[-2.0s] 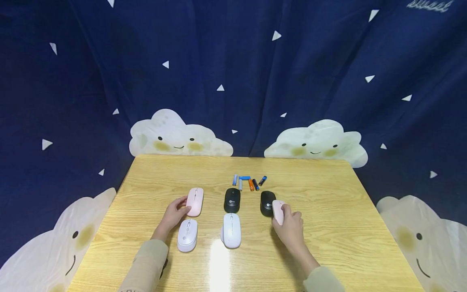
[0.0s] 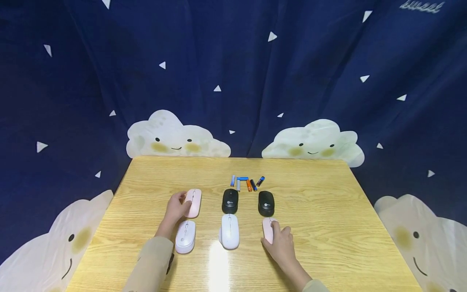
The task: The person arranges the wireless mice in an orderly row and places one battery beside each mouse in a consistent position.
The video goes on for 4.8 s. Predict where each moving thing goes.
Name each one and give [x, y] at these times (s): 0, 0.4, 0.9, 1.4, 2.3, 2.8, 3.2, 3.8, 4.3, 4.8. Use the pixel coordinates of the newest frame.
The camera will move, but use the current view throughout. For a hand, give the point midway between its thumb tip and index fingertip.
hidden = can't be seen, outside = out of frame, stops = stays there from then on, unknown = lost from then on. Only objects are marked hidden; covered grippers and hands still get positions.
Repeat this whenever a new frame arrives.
left hand: [191, 196] [211, 184] [231, 179] [240, 181] [234, 182] [228, 185] [226, 182] [224, 183] [220, 185] [220, 188]

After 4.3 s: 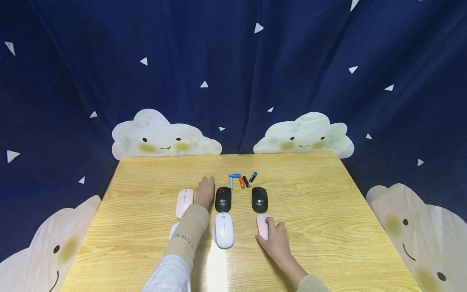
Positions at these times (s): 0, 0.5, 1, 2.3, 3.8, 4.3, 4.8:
left hand: [213, 184] [212, 187] [206, 194] [208, 196] [237, 181] [237, 183] [239, 185]

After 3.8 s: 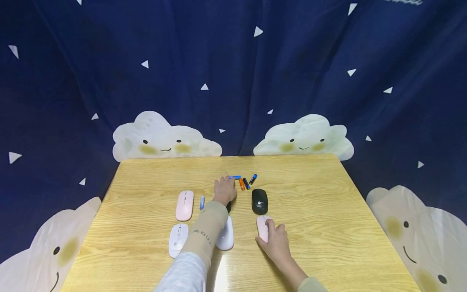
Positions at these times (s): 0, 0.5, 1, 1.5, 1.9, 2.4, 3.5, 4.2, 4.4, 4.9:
left hand: [237, 183] [237, 185] [239, 186] [240, 188] [239, 187] [239, 188] [241, 184] [244, 190] [244, 193] [243, 196]

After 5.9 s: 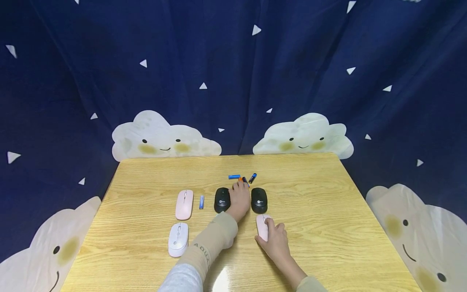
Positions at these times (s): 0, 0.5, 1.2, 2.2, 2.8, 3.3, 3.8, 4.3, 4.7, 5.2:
orange battery: [240, 180] [240, 181] [240, 181] hidden hidden hidden hidden hidden [264, 186] [267, 188]
left hand: [247, 188] [248, 184] [247, 186] [245, 187] [243, 185] [243, 184] [257, 183] [265, 187] [267, 188] [272, 190]

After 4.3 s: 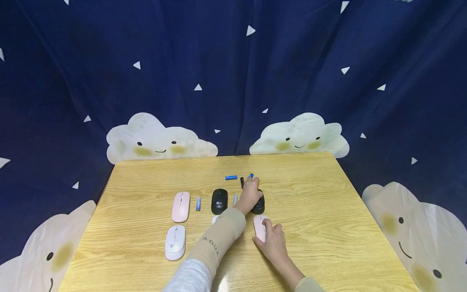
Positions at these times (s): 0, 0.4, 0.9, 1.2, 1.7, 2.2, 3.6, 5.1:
left hand: [262, 188] [264, 189] [269, 191] [270, 192] [272, 193] [272, 193] [274, 197] [275, 199]
right hand: [259, 230] [260, 230] [260, 230] [261, 230] [265, 230] [270, 232] stops

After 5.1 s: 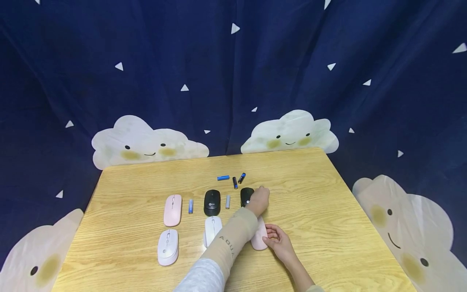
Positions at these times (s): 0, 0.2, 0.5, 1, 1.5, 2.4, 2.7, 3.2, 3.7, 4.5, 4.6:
black and blue battery: [235, 182] [235, 182] [235, 182] hidden hidden hidden hidden [236, 186] [227, 190] [196, 215] [195, 220]
left hand: [267, 198] [268, 195] [263, 191] [241, 183] [240, 184] [239, 187] [239, 188] [240, 185] [233, 189] [202, 214] [200, 219]

